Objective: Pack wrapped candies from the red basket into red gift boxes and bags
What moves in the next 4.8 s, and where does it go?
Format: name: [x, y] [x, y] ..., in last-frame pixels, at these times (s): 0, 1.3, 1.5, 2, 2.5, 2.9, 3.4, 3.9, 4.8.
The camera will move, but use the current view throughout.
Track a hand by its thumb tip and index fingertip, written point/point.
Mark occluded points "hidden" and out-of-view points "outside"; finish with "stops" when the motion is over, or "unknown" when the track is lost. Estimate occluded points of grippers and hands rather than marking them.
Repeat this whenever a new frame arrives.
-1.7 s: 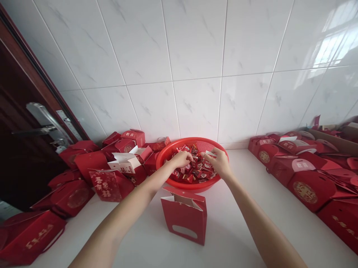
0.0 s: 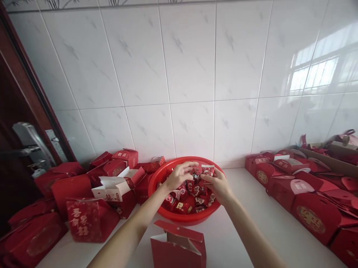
left hand: [194, 178]/[199, 168] [193, 187]/[189, 187] [193, 175]/[193, 173] [182, 199]/[190, 189] [189, 196]/[187, 189] [189, 176]/[188, 172] [181, 187]/[189, 184] [193, 178]/[182, 179] [190, 188]/[186, 191]

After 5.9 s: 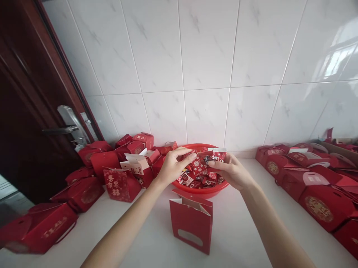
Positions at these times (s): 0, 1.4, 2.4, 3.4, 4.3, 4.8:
handful of wrapped candies with small flat carton: [215, 159] [206, 183] [203, 183] [200, 180] [204, 172] [198, 181]
left hand: [197, 154]/[197, 156] [187, 199]/[177, 201] [188, 204]/[190, 190] [188, 196]/[192, 188] [189, 194]/[200, 184] [188, 198]/[193, 190]
right hand: [209, 162]/[204, 156] [197, 197]/[188, 186] [192, 194]/[190, 197] [199, 176]/[195, 182] [203, 167]/[199, 172] [199, 174]/[196, 176]

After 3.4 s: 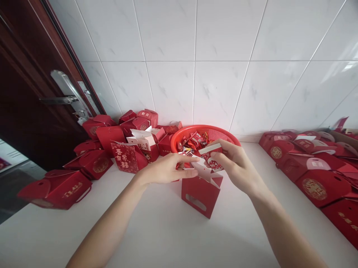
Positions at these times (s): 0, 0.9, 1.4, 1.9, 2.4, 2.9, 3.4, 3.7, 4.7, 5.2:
red gift bag with clear window: [201, 191] [203, 188] [202, 188] [203, 188] [206, 181] [212, 184] [215, 183] [216, 189] [222, 199] [229, 200]
handful of wrapped candies with small flat carton: [213, 156] [218, 149] [213, 156] hidden hidden hidden hidden hidden hidden hidden
left hand: [199, 170]/[200, 164] [200, 168]/[211, 161] [198, 172]/[201, 166] [199, 173]/[203, 164] [198, 160]/[201, 150] [201, 156]/[200, 141] [205, 157]/[204, 139] [207, 163]/[205, 151] [214, 174]/[215, 171] [219, 177]/[221, 175]
right hand: [212, 152]/[207, 158] [218, 144]/[213, 148] [214, 150]/[210, 152] [213, 153]/[209, 157] [217, 159]/[213, 142] [219, 159]/[211, 153] [227, 165]/[219, 159] [225, 165]/[218, 159] [236, 175]/[225, 177] [241, 176]/[235, 177]

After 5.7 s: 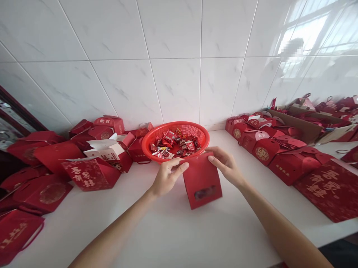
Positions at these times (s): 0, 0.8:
left hand: [189, 163]/[192, 166] [195, 170]/[199, 164]

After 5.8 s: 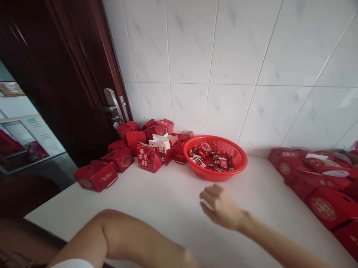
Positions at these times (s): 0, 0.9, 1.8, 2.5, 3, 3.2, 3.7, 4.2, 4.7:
red floral gift bag with Chinese characters: [148, 158] hidden [194, 190] [192, 191] stops
right hand: [202, 200]/[202, 205] [190, 216]/[188, 211] [197, 204]/[202, 187] stops

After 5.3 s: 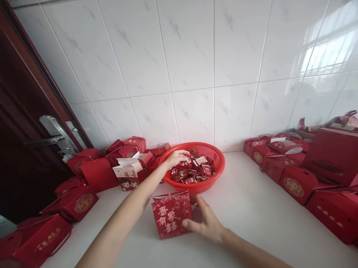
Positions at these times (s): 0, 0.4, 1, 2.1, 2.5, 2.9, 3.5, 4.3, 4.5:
handful of red wrapped candies: [189, 159] [196, 152] [191, 160] [203, 156] [204, 157] [206, 156] [205, 157] [199, 159] [197, 163]
left hand: [189, 160]/[190, 155] [195, 151]/[194, 147] [194, 155]/[191, 159] [183, 162]/[181, 160] [178, 170]/[182, 169] [188, 165]/[189, 163] [191, 153]/[185, 157] unknown
right hand: [183, 223]/[185, 202] [196, 156]/[200, 154] [188, 161]/[192, 162] [200, 155]/[204, 157] [200, 153]/[204, 156] [202, 152]/[205, 154] [199, 154]/[204, 154] [196, 158]/[201, 155] [195, 158]/[201, 158]

